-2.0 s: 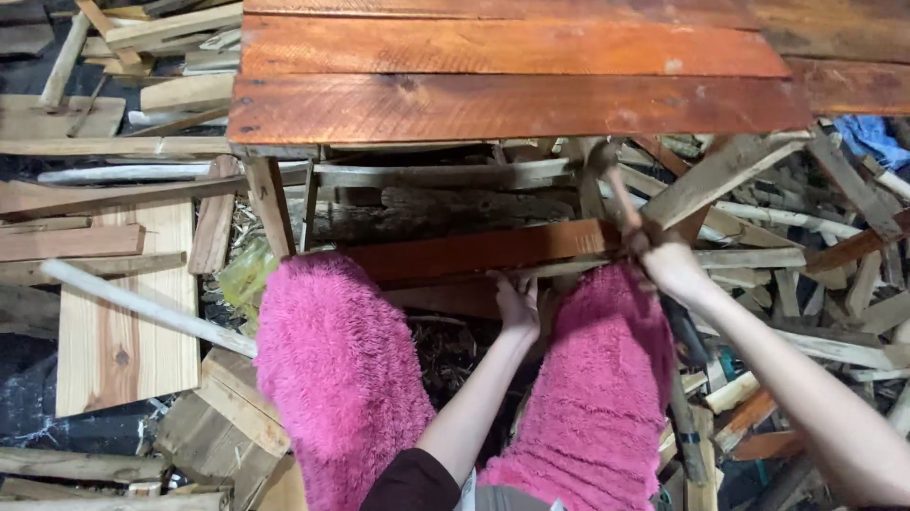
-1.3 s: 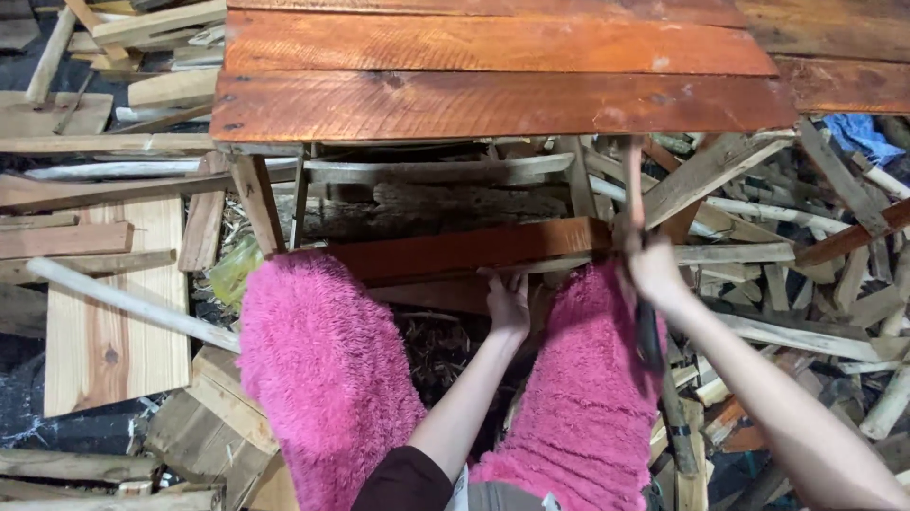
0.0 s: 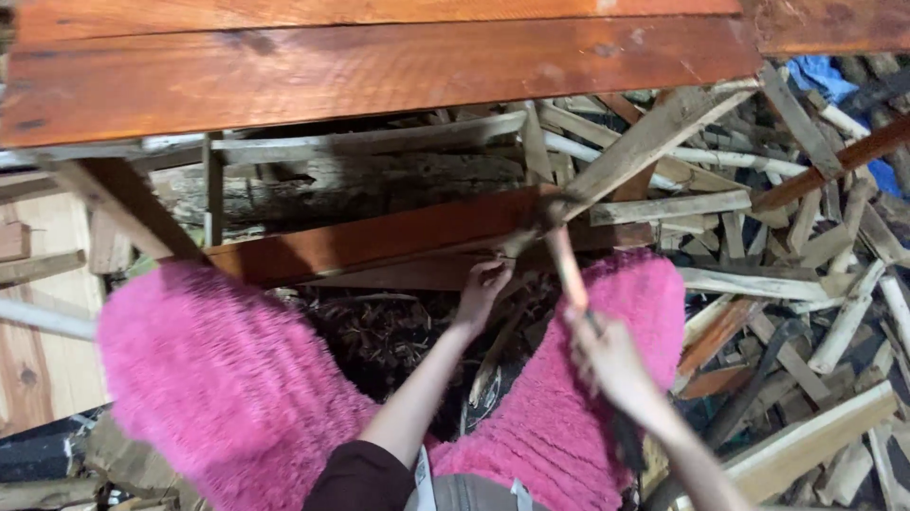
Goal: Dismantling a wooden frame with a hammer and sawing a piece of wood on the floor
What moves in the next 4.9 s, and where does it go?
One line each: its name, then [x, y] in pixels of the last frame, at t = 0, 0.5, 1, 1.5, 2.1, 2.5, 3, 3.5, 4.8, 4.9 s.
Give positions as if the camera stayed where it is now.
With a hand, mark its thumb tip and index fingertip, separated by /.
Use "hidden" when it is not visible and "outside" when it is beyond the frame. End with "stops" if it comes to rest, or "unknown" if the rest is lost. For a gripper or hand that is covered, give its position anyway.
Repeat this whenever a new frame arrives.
claw hammer with black and orange handle: [583, 319] [497, 351] [511, 357] [510, 358] [511, 361] [513, 366] [511, 363] [513, 366] [499, 372] [496, 372]
left hand: [502, 269]/[497, 263] [419, 262]/[425, 257] [489, 287]/[497, 271] [542, 273]/[542, 279] [535, 222]/[511, 178] [525, 233]/[520, 174] [529, 233]/[524, 177] [530, 231]/[523, 175] [537, 229]/[548, 207] [531, 231]/[543, 211]
right hand: [567, 314]/[566, 345] [490, 359]/[490, 362] [507, 344]/[508, 342] [507, 342]/[500, 336] [506, 347]/[504, 347] [506, 351]/[505, 353] [509, 357]/[501, 358] [506, 358]/[501, 360] [494, 353]/[487, 356] [491, 354]/[485, 355]

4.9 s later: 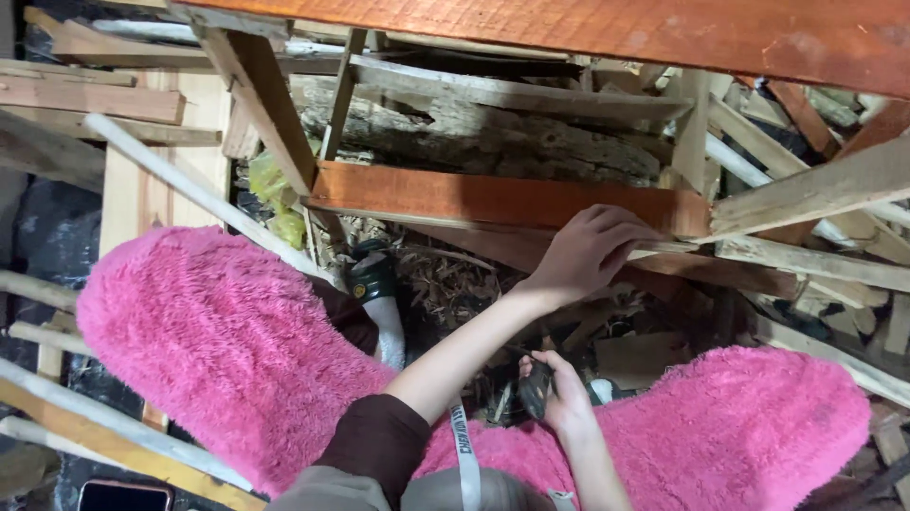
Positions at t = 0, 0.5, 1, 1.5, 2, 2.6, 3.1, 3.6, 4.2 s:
claw hammer with black and orange handle: [537, 376] [532, 375] [552, 380] [625, 384] [633, 373] [645, 367] [681, 395] [667, 381] [603, 363]
reddish-brown stained wooden slat: [509, 199] [509, 199] [509, 199] [490, 205] [489, 204] [487, 202] [481, 203] [482, 200] [468, 206]
left hand: [631, 251]/[654, 233] [621, 243]/[637, 232] [605, 202]/[614, 186] [563, 167]/[529, 201] [557, 158]/[527, 193] [554, 155]/[527, 193] [553, 156]/[523, 199] [555, 154]/[527, 199] [543, 157]/[520, 202]
right hand: [539, 357]/[532, 356] [536, 356]/[531, 354] [546, 358]/[544, 364] [612, 378]/[608, 379] [630, 361]/[642, 346] [649, 355]/[653, 358] [678, 381]/[683, 402] [653, 370]/[662, 380] [587, 344]/[590, 345]

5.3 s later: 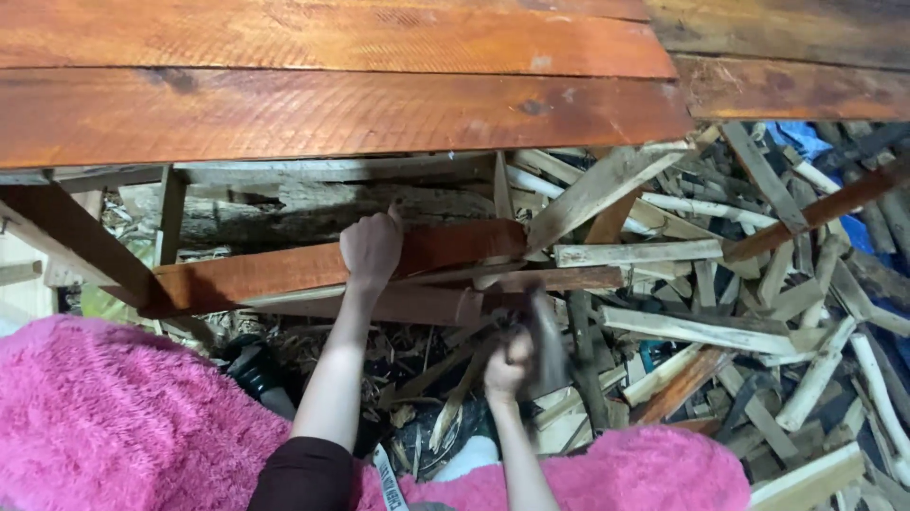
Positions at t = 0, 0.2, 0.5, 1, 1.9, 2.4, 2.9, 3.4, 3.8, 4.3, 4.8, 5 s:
claw hammer with black and orange handle: [520, 345] [517, 329] [516, 321] [524, 322] [543, 337] [551, 351] [562, 319] [547, 351] [561, 335] [515, 330] [520, 315] [504, 302]
left hand: [388, 209]/[385, 249] [387, 207]/[385, 248] [387, 203]/[386, 247] [384, 201]/[387, 246] [390, 200]/[394, 243] [394, 201]/[391, 242] [390, 207]/[394, 242] [389, 206]/[392, 240] [446, 250]/[447, 268] [495, 284]/[504, 305] [407, 278]/[383, 210] [414, 267]/[387, 218]
right hand: [499, 341]/[495, 339] [497, 339]/[491, 335] [499, 340]/[493, 342] [504, 332]/[501, 337] [511, 328]/[504, 335] [519, 330]/[517, 330] [530, 326]/[524, 334] [537, 320]/[532, 327] [561, 322]/[557, 322] [518, 315]/[512, 307] [515, 294]/[494, 319] [513, 282]/[501, 295]

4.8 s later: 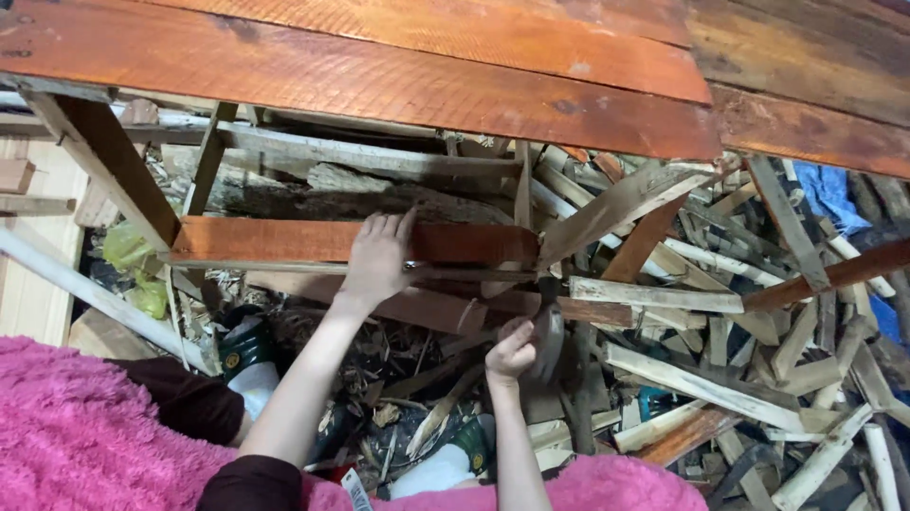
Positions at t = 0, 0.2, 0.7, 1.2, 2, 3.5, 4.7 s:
claw hammer with black and orange handle: [526, 338] [513, 322] [534, 313] [457, 340] [443, 313] [507, 358] [429, 403]
reddish-brown stained wooden slat: [358, 241] [359, 243] [359, 237] [356, 246] [356, 246] [388, 231] [353, 187]
left hand: [421, 280]/[410, 209] [429, 270]/[413, 218] [422, 223]/[409, 222] [417, 185]/[411, 178] [394, 78]/[426, 28] [475, 214]/[471, 220] [396, 187]/[383, 184]
right hand: [524, 316]/[500, 337] [525, 302]/[511, 314] [541, 308]/[515, 322] [547, 328]/[512, 328] [544, 320]/[502, 314] [570, 353]/[562, 357] [492, 305]/[507, 303]

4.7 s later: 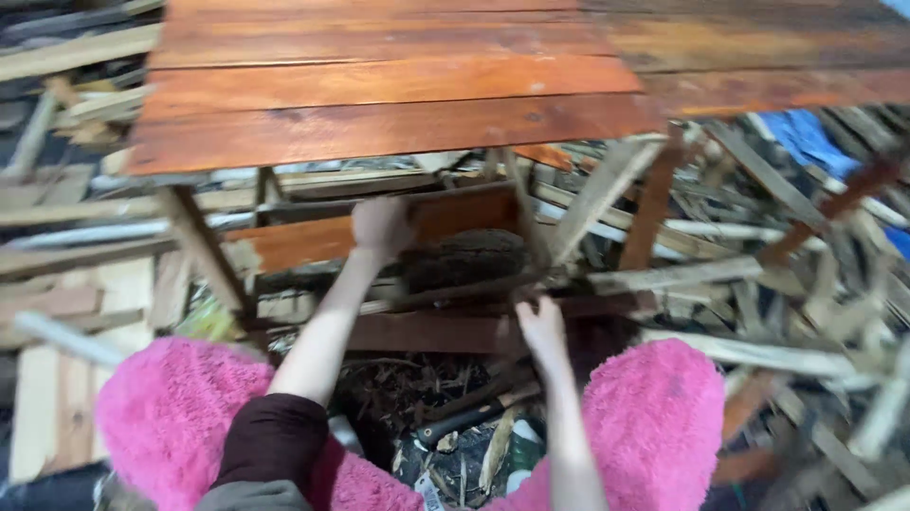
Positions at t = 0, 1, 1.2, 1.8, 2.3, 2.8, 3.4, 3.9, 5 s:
reddish-brown stained wooden slat: [374, 230] [392, 271] [393, 278] [412, 276] [422, 286] [429, 304] [452, 307] [457, 333] [487, 343]
left hand: [411, 220]/[399, 221] [429, 281]/[434, 266] [422, 277]/[429, 262] [437, 290]/[429, 260] [440, 301]/[423, 266] [442, 317]/[430, 280] [445, 314]/[427, 298] [484, 338]/[479, 316] [543, 358]/[521, 298]
right hand: [518, 302]/[532, 299] [491, 260]/[498, 273] [493, 267]/[502, 278] [501, 269]/[505, 270] [499, 271]/[508, 284] [490, 259]/[506, 263] [531, 252]/[529, 250] [516, 286]/[495, 282] [616, 270]/[597, 270]

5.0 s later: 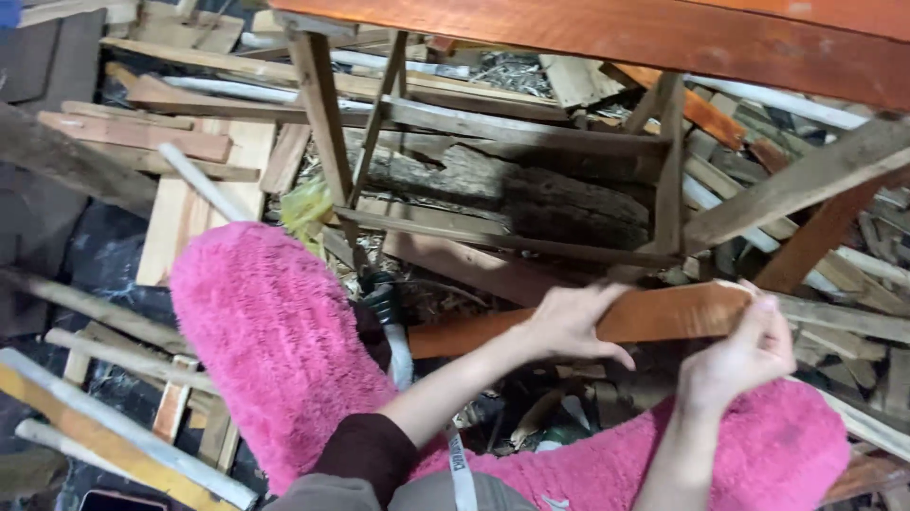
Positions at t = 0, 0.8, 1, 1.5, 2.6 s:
reddish-brown stained wooden slat: [569, 321] [543, 281] [575, 293] [605, 315] [568, 300]
left hand: [630, 362]/[627, 288] [574, 312]/[586, 263] [593, 319]/[613, 280] [628, 332]/[617, 338] [591, 312]/[585, 295]
right hand: [771, 298]/[743, 290] [740, 368]/[752, 359] [737, 418]/[742, 411] [664, 412]/[681, 412] outside

